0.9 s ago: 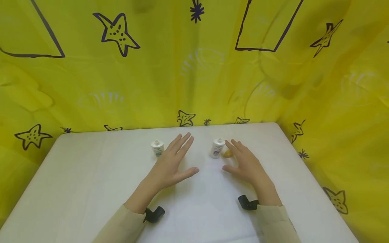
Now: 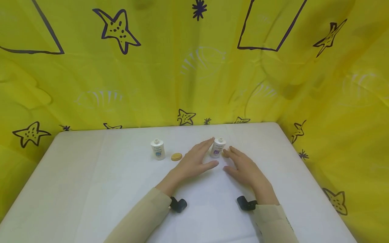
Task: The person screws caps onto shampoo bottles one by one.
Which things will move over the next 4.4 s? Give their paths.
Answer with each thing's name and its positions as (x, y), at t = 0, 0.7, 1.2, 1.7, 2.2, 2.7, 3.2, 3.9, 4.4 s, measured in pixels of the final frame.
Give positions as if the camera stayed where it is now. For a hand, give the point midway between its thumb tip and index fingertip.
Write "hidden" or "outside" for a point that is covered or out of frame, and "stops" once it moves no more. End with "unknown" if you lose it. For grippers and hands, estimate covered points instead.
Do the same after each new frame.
white shampoo bottle with purple label: (218, 148) (218, 148) (216, 150) (205, 159) (208, 167) stops
orange bottle cap: (226, 154) (231, 161) (231, 157) (224, 154) (218, 157) (215, 161) (214, 159) stops
left hand: (219, 150) (221, 145) (219, 149) (210, 157) (213, 166) stops
right hand: (227, 160) (230, 164) (231, 157) (226, 155) (221, 159) (218, 161) stops

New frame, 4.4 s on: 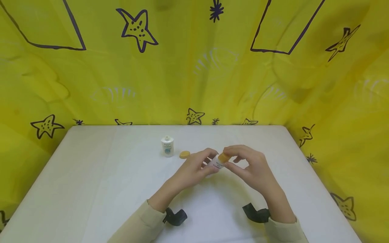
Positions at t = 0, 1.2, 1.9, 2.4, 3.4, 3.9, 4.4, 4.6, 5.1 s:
white shampoo bottle with purple label: (215, 164) (214, 163) (212, 161) (213, 162) (214, 165) (214, 163) (214, 164) (214, 166) (214, 173)
orange bottle cap: (224, 157) (223, 157) (221, 155) (222, 156) (223, 159) (222, 157) (224, 158) (224, 158) (225, 166)
right hand: (228, 160) (226, 163) (225, 159) (227, 159) (226, 163) (227, 162) (228, 164) (227, 165) (227, 169)

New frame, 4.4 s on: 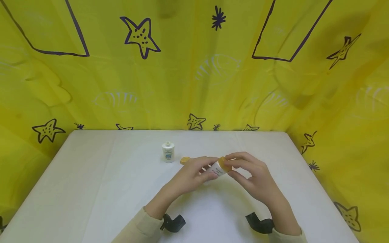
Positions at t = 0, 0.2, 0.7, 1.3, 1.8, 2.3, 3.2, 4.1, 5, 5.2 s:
white shampoo bottle with purple label: (215, 171) (215, 172) (215, 180) (217, 174) (217, 174) (216, 175) (216, 175) (215, 174) (215, 171) (215, 165)
orange bottle cap: (225, 164) (225, 165) (227, 173) (228, 171) (228, 171) (227, 171) (227, 171) (226, 168) (226, 165) (221, 156)
right hand: (229, 170) (229, 172) (228, 176) (228, 174) (227, 174) (227, 174) (226, 173) (225, 170) (225, 165) (225, 162)

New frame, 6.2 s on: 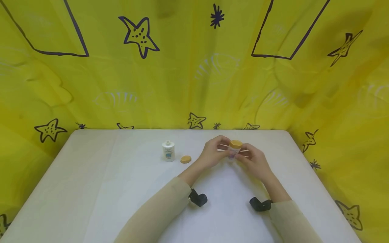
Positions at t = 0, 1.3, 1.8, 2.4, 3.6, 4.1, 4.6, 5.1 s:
orange bottle cap: (185, 159) (185, 159) (185, 159) (185, 159) (185, 159) (185, 163) (185, 167) (185, 171)
left hand: (235, 147) (235, 145) (212, 146) (162, 145) (171, 149) (171, 151) stops
right hand: (239, 153) (245, 147) (248, 145) (212, 153) (185, 161) (184, 165) (184, 169) (186, 172)

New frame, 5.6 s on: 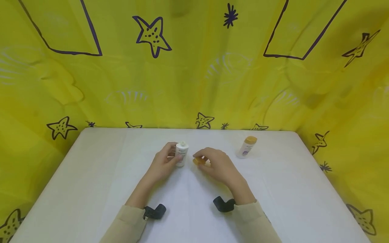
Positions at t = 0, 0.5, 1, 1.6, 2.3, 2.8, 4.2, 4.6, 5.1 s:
white shampoo bottle with green label: (181, 154) (185, 153) (188, 155) (191, 158) (191, 158) (189, 157) (189, 157) (188, 159) (188, 160)
orange bottle cap: (199, 161) (202, 152) (204, 149) (203, 148) (201, 149) (198, 148) (198, 149) (198, 150) (199, 153)
left hand: (184, 151) (189, 152) (193, 154) (195, 157) (196, 157) (195, 156) (192, 156) stops
right hand: (199, 162) (202, 153) (204, 150) (204, 149) (204, 152) (203, 151) (204, 153) (203, 154) (201, 156)

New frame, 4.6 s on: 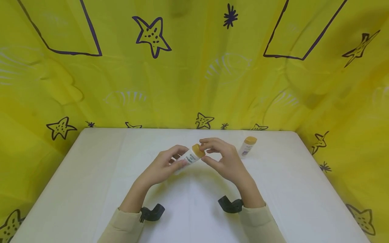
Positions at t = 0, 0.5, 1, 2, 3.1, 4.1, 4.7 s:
white shampoo bottle with green label: (188, 159) (188, 161) (188, 161) (187, 159) (189, 162) (187, 167) (187, 167)
orange bottle cap: (198, 151) (199, 153) (199, 155) (197, 152) (200, 156) stops

